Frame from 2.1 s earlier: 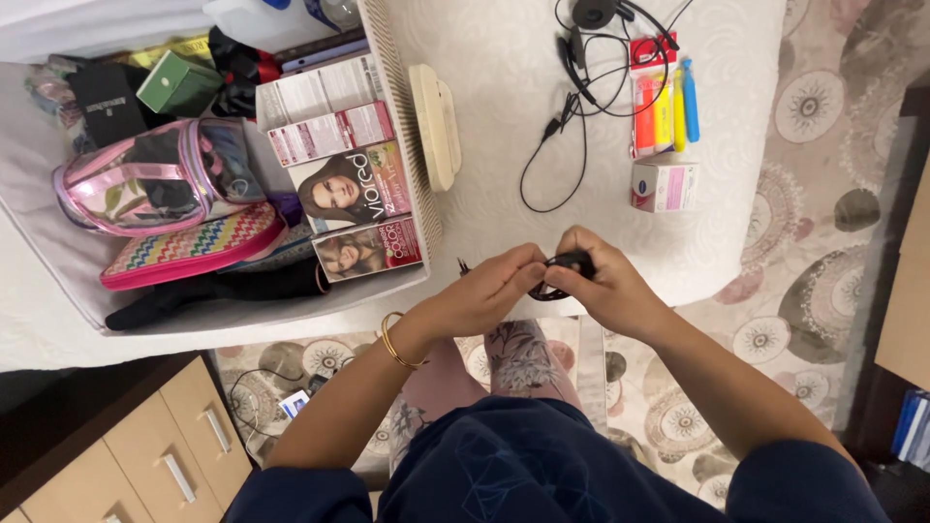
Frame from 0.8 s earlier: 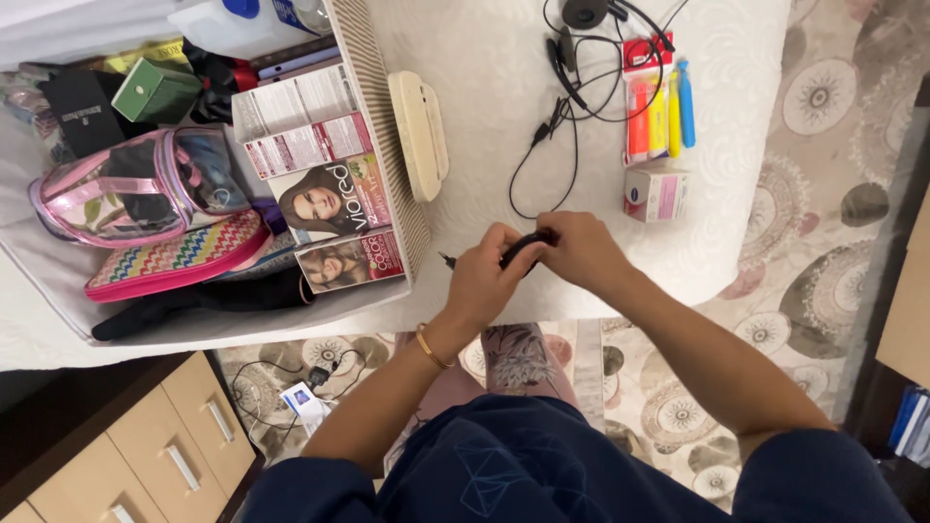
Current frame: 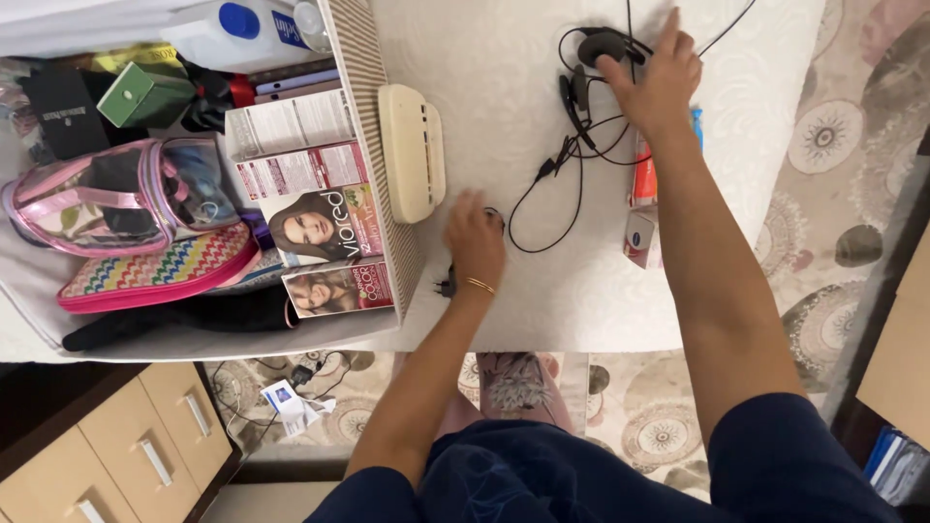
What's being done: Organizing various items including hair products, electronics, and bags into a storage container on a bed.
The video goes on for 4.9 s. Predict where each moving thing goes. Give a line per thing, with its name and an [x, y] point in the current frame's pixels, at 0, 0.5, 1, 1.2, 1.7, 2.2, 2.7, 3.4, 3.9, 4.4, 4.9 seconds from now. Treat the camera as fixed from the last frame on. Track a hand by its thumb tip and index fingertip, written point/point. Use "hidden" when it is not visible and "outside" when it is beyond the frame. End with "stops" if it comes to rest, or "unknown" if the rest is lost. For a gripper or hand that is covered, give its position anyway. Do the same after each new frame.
black power adapter with coiled cable: [465, 261] [468, 242] stops
black wired headset: [596, 76] [557, 110] [584, 111] [550, 87] outside outside [90, 54] [130, 71] stops
pack of colorful highlighters and pens: [650, 167] [650, 167] [650, 167] [650, 167] [650, 167] [650, 167] [650, 167] [650, 167] [650, 167] [657, 115] [627, 82]
clear cosmetic bag with pink trim: [119, 196] [119, 196] [119, 196] [119, 196] [119, 196] [119, 196] [95, 177] [117, 196] stops
large fabric storage box: [196, 182] [196, 182] [196, 182] [196, 182] [196, 182] [196, 182] [196, 182] [121, 155] [172, 145] [212, 185] [212, 185]
left hand: [499, 216]/[481, 196] [513, 175]/[527, 175] [543, 137]/[556, 133] [515, 140]/[514, 118] [194, 247]/[158, 164] [194, 97]/[198, 62] [106, 148]/[115, 135] [245, 125]/[211, 100] [257, 108]/[207, 93] [270, 133]/[213, 108] [528, 211]/[516, 171]
right hand: [604, 63]/[688, 7] [565, 99]/[580, 86] [608, 145]/[597, 105] [535, 182]/[560, 114] [120, 101]/[121, 113] outside [137, 47]/[126, 41] [273, 116]/[285, 62] [432, 144]/[459, 107] [619, 152]/[699, 119] [601, 97]/[667, 58]

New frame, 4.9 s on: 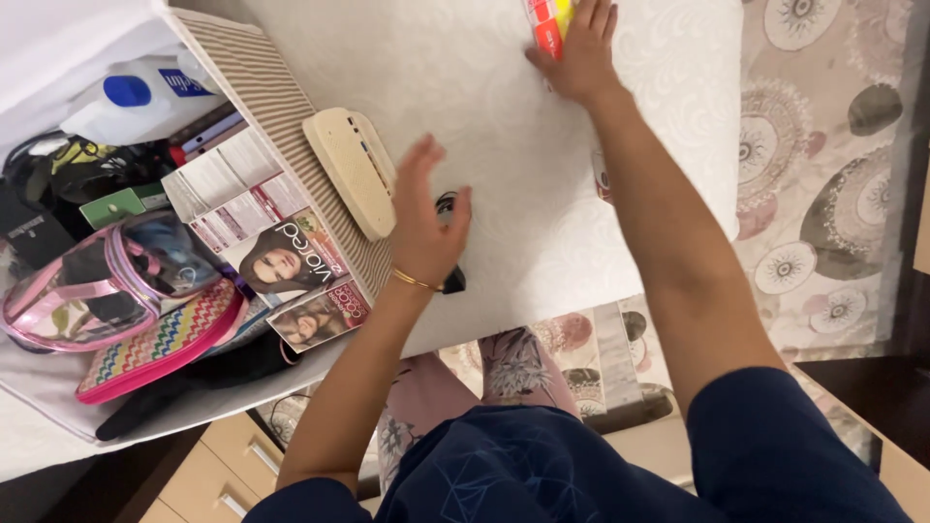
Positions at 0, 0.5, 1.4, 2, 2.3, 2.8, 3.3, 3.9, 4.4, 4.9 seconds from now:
black power adapter with coiled cable: [453, 244] [457, 225] [415, 247] [377, 266] [377, 266] [377, 266] [448, 254] [493, 177] [470, 160] [470, 160]
small white and pink Nivea box: [602, 177] [614, 179] [144, 279] [238, 239] [211, 242] stops
pack of colorful highlighters and pens: [552, 23] [567, 50] stops
cream-white router: [353, 171] [353, 171] [353, 171] [353, 171] [353, 171] [353, 171] [353, 171] [353, 171] [349, 176] [442, 95]
left hand: [462, 190]/[435, 151] [497, 266]/[469, 205] [295, 271]/[297, 243] [274, 296]/[278, 274] [235, 281]/[238, 272] [344, 355]/[350, 338] [462, 280]/[419, 256] [471, 228]/[438, 189] [386, 201]/[343, 187] [180, 244]/[132, 226]
right hand: [533, 47]/outside [588, 204]/[636, 159] [158, 309]/[72, 263] [225, 239]/[229, 228] [198, 247]/[194, 236] [419, 233]/[402, 212] [461, 232]/[458, 214] [508, 153]/[516, 132] [386, 230]/[381, 185] [468, 149]/[489, 127]

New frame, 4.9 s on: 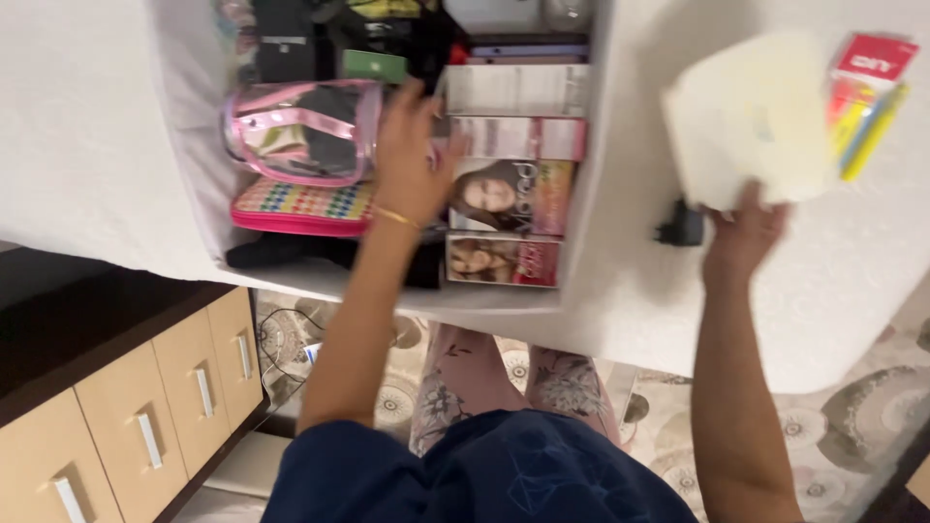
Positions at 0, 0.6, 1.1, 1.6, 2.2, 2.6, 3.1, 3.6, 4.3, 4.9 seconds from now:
black wired headset: [378, 20] [378, 20] outside outside [58, 7] outside [403, 9] stops
cream-white router: [751, 123] [691, 135] hidden hidden hidden hidden hidden hidden hidden hidden
black and red ribbon bundle: [439, 51] [439, 51] [439, 51] [439, 51] [436, 32] outside [515, 100] [420, 244] [386, 165] [275, 200]
clear cosmetic bag with pink trim: [302, 131] [337, 120] [344, 119] stops
left hand: [466, 139]/[436, 98] [352, 62]/[339, 66] outside outside outside outside [410, 184]/[350, 7] [405, 201]/[399, 197] [292, 206]/[302, 198] [226, 90]/[214, 105]
right hand: [750, 184]/[769, 173] [667, 162]/[653, 144] [669, 110]/[704, 90] [408, 4]/outside [458, 49]/[461, 28] [604, 6]/outside [509, 117]/[456, 68] [434, 269]/[423, 245] [347, 172]/[358, 157] [246, 165]/[256, 175]

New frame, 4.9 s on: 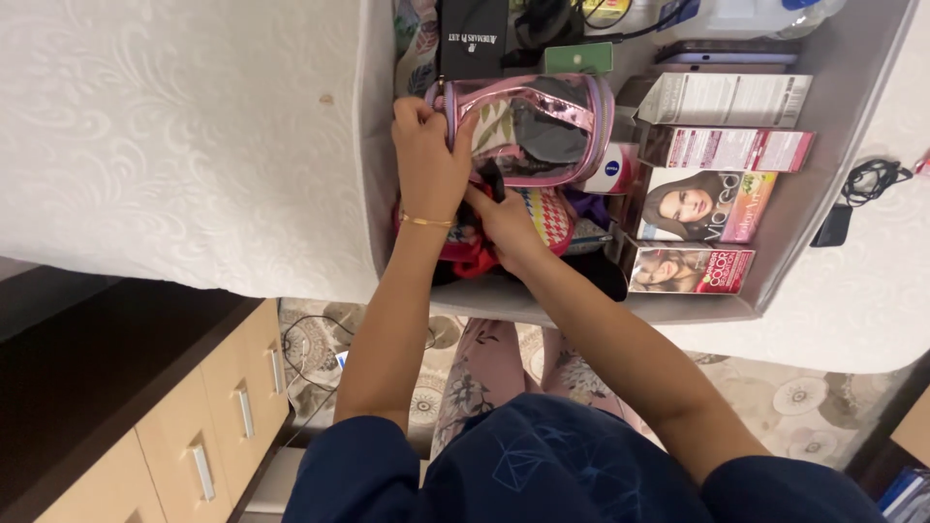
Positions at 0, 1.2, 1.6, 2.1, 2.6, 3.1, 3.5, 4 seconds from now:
black and red ribbon bundle: [472, 225] [650, 149] [685, 112] [493, 175] [450, 93] [418, 128] hidden hidden
clear cosmetic bag with pink trim: [523, 131] [528, 112] [519, 115] [537, 117] [526, 115] [526, 120] [530, 133] [531, 122]
left hand: [474, 116]/[447, 132] [485, 95]/[452, 96] [532, 127]/[555, 99] [574, 68]/[569, 63] [422, 84]/[412, 70] [432, 110]/[425, 101] [435, 110]/[428, 105] [458, 72]/[443, 14]
right hand: [458, 192]/[458, 200] [621, 141]/[637, 133] [643, 123]/[654, 102] [495, 183]/[494, 156] [478, 137]/[468, 87] [444, 185]/[431, 142] [440, 179]/[422, 130] [465, 195]/[455, 142]

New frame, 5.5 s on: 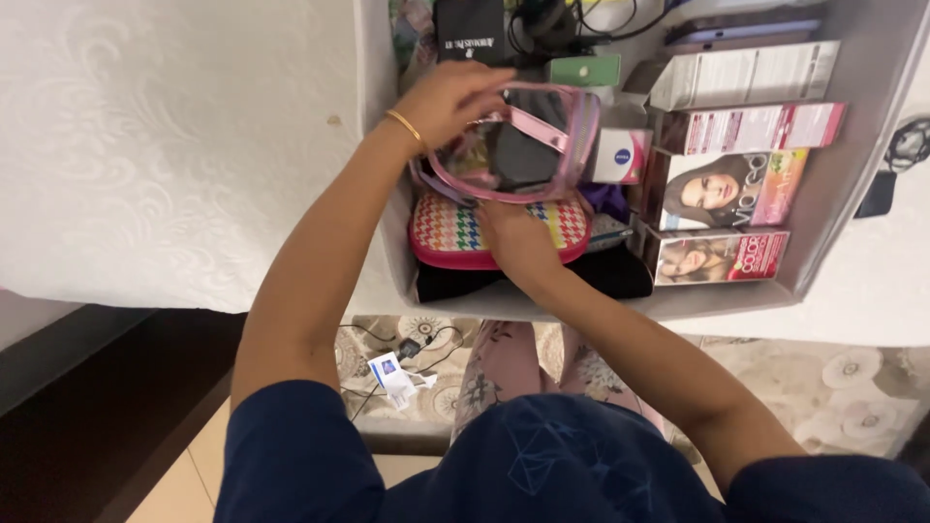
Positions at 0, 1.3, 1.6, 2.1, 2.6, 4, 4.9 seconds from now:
clear cosmetic bag with pink trim: [509, 142] [536, 141] [535, 143] [546, 148] [558, 150] [545, 149] [535, 158]
left hand: [497, 109]/[511, 74] [515, 218]/[511, 217] [468, 202]/[463, 198] [467, 202]/[459, 193] [469, 209]/[475, 191] [448, 200]/[445, 188] [451, 194]/[437, 171]
right hand: [480, 218]/[489, 212] [562, 215]/[569, 210] [553, 212]/[563, 202] [489, 207]/[499, 204] [505, 213]/[513, 209] [475, 214]/[461, 199] [448, 96]/[457, 72]

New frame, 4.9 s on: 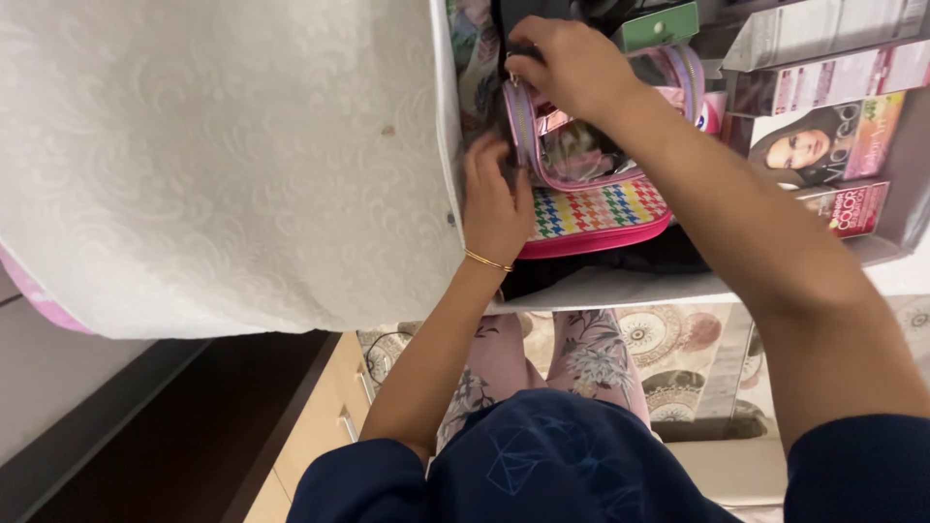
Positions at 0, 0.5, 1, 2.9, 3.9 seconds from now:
clear cosmetic bag with pink trim: [599, 123] [588, 136] [561, 117] stops
large fabric storage box: [695, 123] [695, 123] [688, 135] [592, 89] outside
left hand: [522, 168]/[505, 146] [533, 106]/[515, 94] outside outside/[391, 21] outside
right hand: [511, 64]/[519, 37] [690, 91]/[672, 76] outside unknown

